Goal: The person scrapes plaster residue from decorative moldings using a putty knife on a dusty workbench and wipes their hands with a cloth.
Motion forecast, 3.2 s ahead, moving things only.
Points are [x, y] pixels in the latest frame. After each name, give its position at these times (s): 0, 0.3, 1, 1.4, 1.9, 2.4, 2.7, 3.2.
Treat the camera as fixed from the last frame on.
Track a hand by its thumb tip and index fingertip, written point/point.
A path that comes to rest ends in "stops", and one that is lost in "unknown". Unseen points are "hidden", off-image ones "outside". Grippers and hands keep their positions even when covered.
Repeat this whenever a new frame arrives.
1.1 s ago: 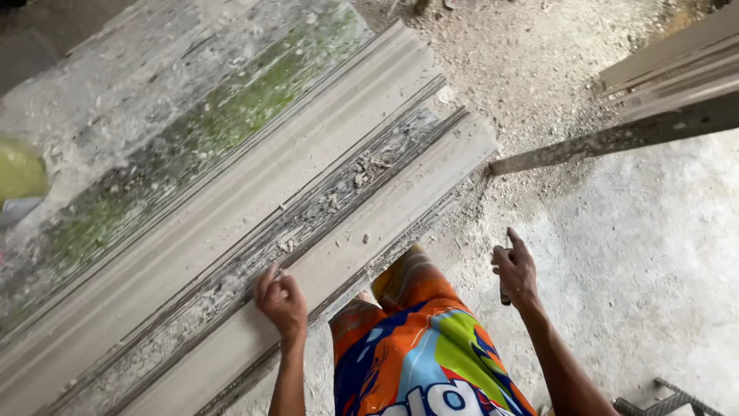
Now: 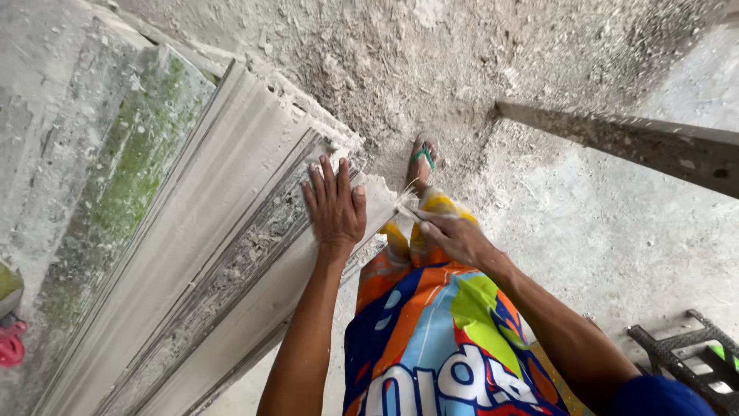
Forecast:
small putty knife: [412, 215] [419, 220] [459, 205] [441, 225] [431, 214] [439, 211] [412, 205] [414, 207]
left hand: [361, 193]/[342, 165] [362, 194]/[345, 165] [368, 197]/[349, 168] [411, 223]/[410, 220] [416, 202]/[410, 206] [438, 140]/[448, 143] [367, 169]/[356, 144] [354, 179]/[344, 156]
right hand: [419, 221]/[413, 220] [422, 227]/[422, 233] [463, 217]/[453, 212] [452, 238]/[442, 232] [443, 222]/[435, 225] [452, 215]/[445, 216] [425, 218]/[417, 216] [422, 227]/[417, 223]

